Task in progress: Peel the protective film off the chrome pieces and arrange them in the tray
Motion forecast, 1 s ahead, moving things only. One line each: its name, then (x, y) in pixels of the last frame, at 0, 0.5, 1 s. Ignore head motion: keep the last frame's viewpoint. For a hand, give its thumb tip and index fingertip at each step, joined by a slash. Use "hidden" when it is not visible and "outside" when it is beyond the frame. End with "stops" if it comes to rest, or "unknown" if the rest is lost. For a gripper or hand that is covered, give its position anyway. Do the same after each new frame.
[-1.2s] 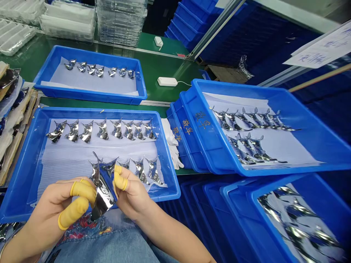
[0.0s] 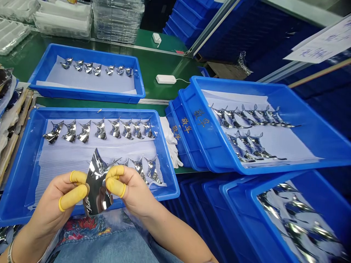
left hand: (90, 188)/(94, 188) (97, 213)/(103, 209) (87, 200)/(85, 202)
right hand: (103, 183)/(105, 183) (97, 186)/(100, 187) (103, 191)/(104, 191)

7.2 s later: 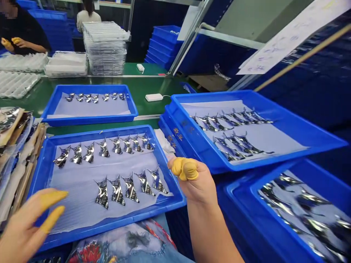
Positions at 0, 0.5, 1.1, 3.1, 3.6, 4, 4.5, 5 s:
pair of curved chrome pieces: hidden hidden hidden (216, 127) (214, 128) (222, 127) (184, 104) (79, 201)
curved chrome piece: hidden hidden hidden (304, 120) (302, 121) (302, 120) (290, 117) (130, 167)
right hand: (186, 165)/(184, 181) (248, 186)/(228, 197) (339, 220)/(306, 236) (241, 119)/(238, 116) (241, 120)/(238, 117) (241, 119)/(238, 115) (243, 114)/(232, 115) (131, 158)/(132, 160)

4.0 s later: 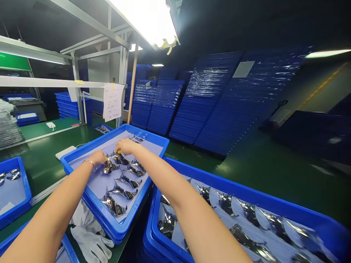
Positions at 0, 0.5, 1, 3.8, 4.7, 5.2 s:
pair of curved chrome pieces: (109, 167) (30, 185) hidden hidden hidden hidden
curved chrome piece: (120, 158) (81, 183) outside hidden hidden hidden
left hand: (112, 157)/(111, 155) (27, 176)/(25, 179) unknown
right hand: (117, 154)/(116, 151) (99, 161)/(98, 163) outside unknown

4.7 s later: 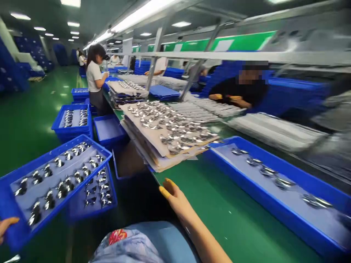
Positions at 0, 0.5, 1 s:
right hand: (158, 186)/(161, 178) (167, 207)/(171, 192) (171, 207)/(173, 194)

